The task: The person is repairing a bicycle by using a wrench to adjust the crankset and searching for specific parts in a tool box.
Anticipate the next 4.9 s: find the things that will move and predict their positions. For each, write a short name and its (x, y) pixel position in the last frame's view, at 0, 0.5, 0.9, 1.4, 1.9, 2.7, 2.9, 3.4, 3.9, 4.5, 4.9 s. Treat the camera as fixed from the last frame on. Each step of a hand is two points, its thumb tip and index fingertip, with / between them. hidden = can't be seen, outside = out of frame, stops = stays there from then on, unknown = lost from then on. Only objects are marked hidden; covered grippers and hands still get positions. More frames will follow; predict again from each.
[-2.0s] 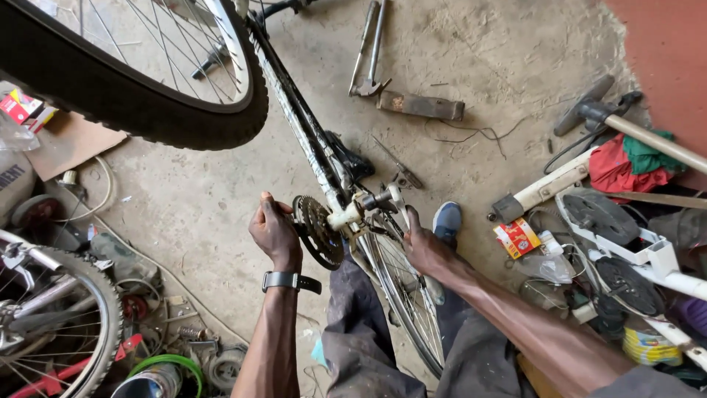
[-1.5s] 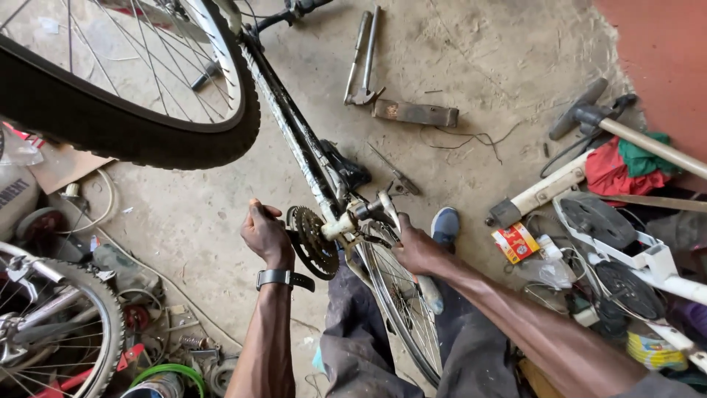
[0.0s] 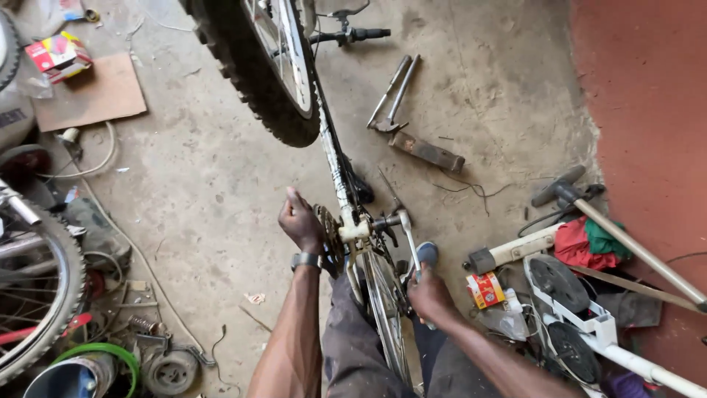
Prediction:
white and black bicycle: (345, 207) (341, 206) (349, 244) (344, 210) stops
ratchet socket wrench with grey handle: (413, 249) (412, 248) (410, 265) (411, 247) (404, 217) (406, 250) (413, 258) (408, 229) (393, 194) (417, 266) (404, 215)
left hand: (290, 192)/(307, 211) (284, 196)/(303, 213) (299, 207)/(306, 209) (302, 167)/(315, 176) (309, 176)/(305, 177) (298, 177)/(302, 183) (299, 177)/(303, 183) (312, 205)/(300, 201) (313, 211)/(303, 201) stops
right hand: (413, 284)/(415, 277) (412, 281)/(413, 275) (410, 258)/(418, 246) (414, 281)/(421, 254) (397, 230)/(392, 205) (409, 263)/(412, 233) (403, 274)/(402, 258) (407, 235)/(403, 222) (395, 200)/(391, 193) (409, 244)/(410, 228) (412, 219)/(395, 214)

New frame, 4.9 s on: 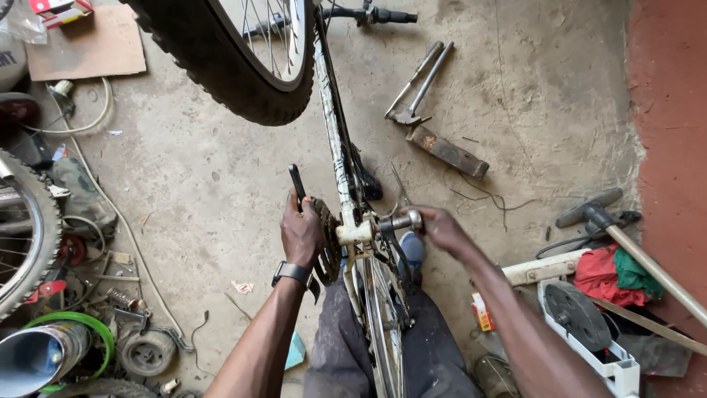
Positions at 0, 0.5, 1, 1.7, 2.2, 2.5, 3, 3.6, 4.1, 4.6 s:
ratchet socket wrench with grey handle: (413, 219) (410, 200) (414, 238) (400, 169) (419, 257) (413, 219) (428, 275) (429, 272) (430, 270) (432, 267)
right hand: (422, 225)/(403, 216) (432, 206)/(411, 203) (414, 246)/(416, 215) (412, 211)/(403, 182) (410, 258)/(416, 231) (402, 229)/(401, 216) (404, 221)/(403, 231) (401, 226)/(400, 227) (396, 227)/(393, 230) (402, 221)/(404, 231)

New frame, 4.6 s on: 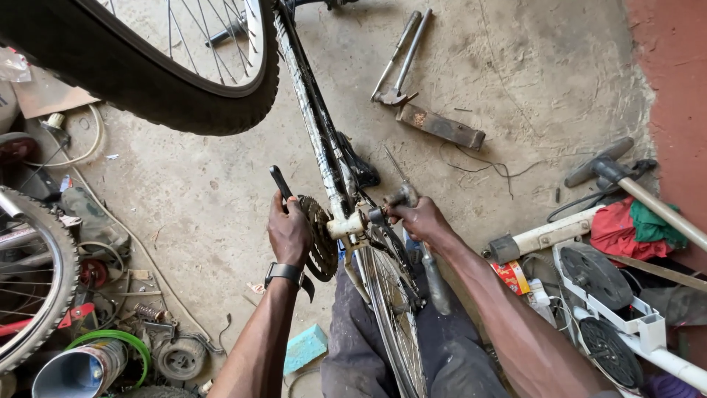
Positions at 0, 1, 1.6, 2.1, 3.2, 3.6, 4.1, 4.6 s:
right hand: (389, 207)/(393, 217) (388, 213)/(385, 222) (392, 213)/(389, 210) (384, 215)/(388, 214) (390, 209)/(393, 217) (392, 208)/(393, 213) (391, 210)/(391, 200) (404, 202)/(403, 198)

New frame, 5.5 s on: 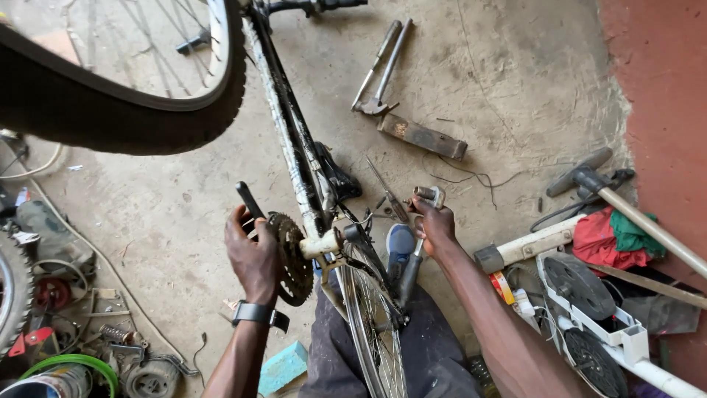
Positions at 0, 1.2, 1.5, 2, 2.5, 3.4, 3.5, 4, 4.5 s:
ratchet socket wrench with grey handle: (420, 245) (394, 275) (390, 272) (388, 267) (391, 267) (391, 264) (392, 264) (392, 266) (401, 285)
left hand: (257, 220)/(240, 205) (268, 210)/(260, 206) (261, 214)/(251, 202) (255, 230)/(245, 214) (257, 222)/(249, 210) (257, 223)/(251, 211) (257, 223)/(252, 211) (256, 224)/(252, 212) (261, 217)/(254, 206)
right hand: (415, 200)/(412, 204) (383, 272)/(378, 280) (385, 274)/(373, 255) (379, 272)/(370, 255) (385, 274)/(377, 262) (391, 272)/(382, 262) (388, 271)/(378, 261) (383, 270)/(374, 263) (381, 274)/(375, 268)

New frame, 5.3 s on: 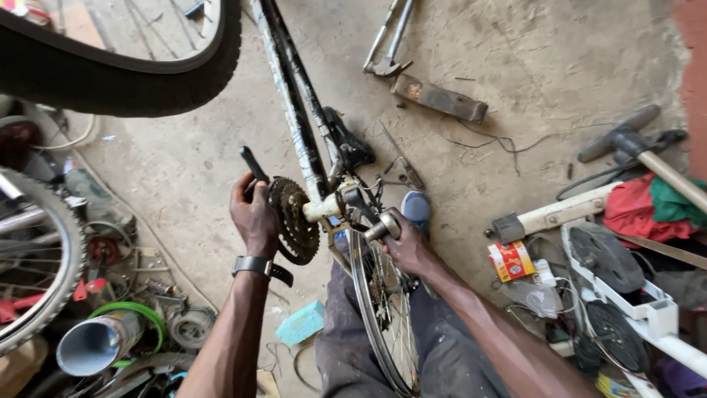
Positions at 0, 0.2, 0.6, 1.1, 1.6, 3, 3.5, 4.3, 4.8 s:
ratchet socket wrench with grey handle: (398, 235) (395, 234) (399, 238) (404, 247) (385, 228) (444, 272) (461, 231) (422, 164) (422, 164)
left hand: (262, 183)/(252, 172) (261, 183)/(253, 172) (261, 184)/(253, 173) (247, 196)/(262, 188) (254, 276)/(263, 269) (287, 203)/(264, 188) (284, 202)/(263, 187) (282, 202)/(261, 186) (302, 195)/(268, 178)
right hand: (383, 237)/(377, 231) (382, 236)/(375, 228) (384, 237)/(374, 228) (382, 233)/(375, 224) (366, 237)/(365, 234) (429, 238)/(426, 238) (457, 206)/(451, 209) (434, 197)/(425, 198) (424, 260)/(417, 250)

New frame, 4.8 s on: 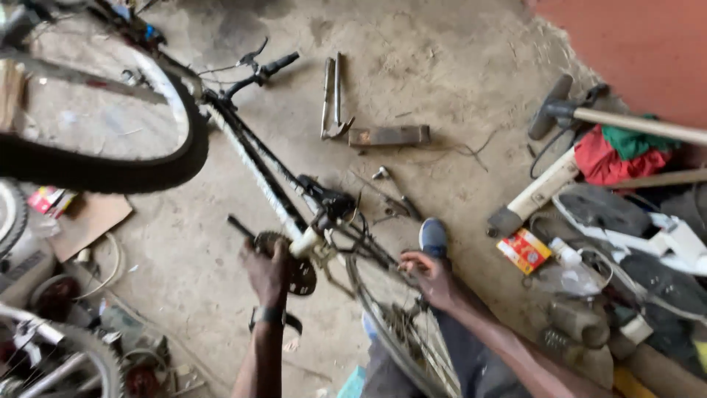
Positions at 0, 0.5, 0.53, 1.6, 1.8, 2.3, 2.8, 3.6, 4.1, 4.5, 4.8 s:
white and black bicycle: (291, 226) (284, 194) (284, 194) (284, 194) (284, 194) (284, 194) (284, 194) hidden hidden hidden hidden
left hand: (278, 241)/(248, 238) (353, 381)/(346, 358) (360, 391)/(354, 368) outside outside outside outside outside outside outside outside
right hand: (407, 264)/(400, 258) outside/(434, 388) outside/(434, 395) outside outside outside outside outside outside outside outside

